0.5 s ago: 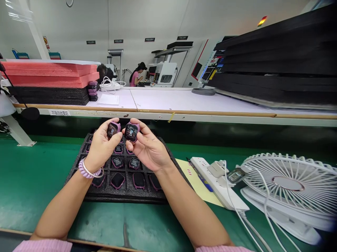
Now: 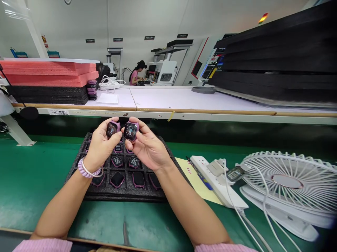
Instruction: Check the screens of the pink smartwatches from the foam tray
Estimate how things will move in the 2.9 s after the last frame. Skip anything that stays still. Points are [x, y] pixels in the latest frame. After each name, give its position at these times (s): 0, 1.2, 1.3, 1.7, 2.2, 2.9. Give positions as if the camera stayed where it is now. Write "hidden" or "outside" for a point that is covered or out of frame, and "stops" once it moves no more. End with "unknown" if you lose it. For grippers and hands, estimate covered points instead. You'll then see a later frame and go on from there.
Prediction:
pink smartwatch: [112, 130] [120, 129] [120, 129] [120, 130] [119, 131] [122, 132]

